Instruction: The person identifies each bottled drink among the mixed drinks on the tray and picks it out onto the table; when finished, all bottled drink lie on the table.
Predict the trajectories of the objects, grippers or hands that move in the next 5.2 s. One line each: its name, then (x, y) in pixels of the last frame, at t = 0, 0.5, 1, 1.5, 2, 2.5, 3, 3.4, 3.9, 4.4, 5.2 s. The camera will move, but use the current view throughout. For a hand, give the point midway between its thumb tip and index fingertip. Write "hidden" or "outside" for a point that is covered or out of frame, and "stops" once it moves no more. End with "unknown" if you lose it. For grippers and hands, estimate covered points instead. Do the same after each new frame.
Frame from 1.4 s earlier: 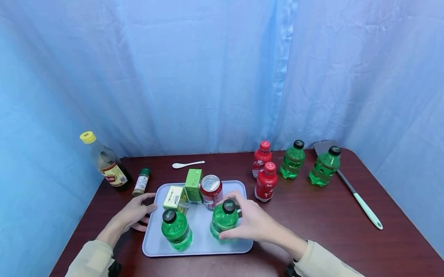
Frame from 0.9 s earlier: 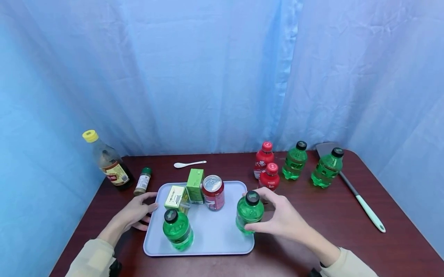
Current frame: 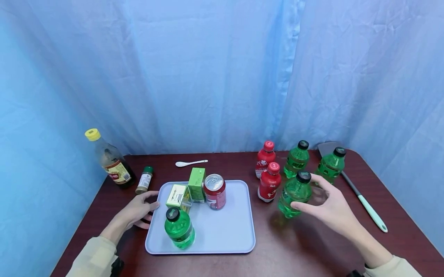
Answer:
green soda bottle with black cap: (296, 195) (300, 187) (301, 184) (301, 181) (303, 182) (300, 178) stops
right hand: (299, 187) (305, 180) (306, 176) (306, 175) (306, 176) (312, 167) (294, 174) (258, 194) (217, 215) (192, 218) (179, 224)

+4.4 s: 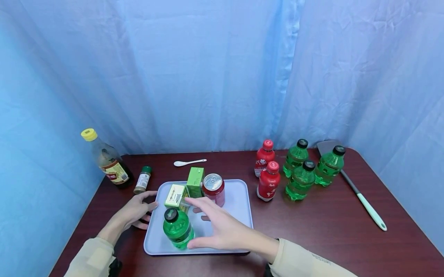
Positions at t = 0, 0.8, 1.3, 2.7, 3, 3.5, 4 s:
green soda bottle with black cap: (178, 229) (178, 229) (177, 228) (266, 199) (296, 193) (335, 181) (334, 184)
right hand: (191, 218) (178, 224) (177, 224) (267, 199) (298, 188) (337, 181) (336, 180)

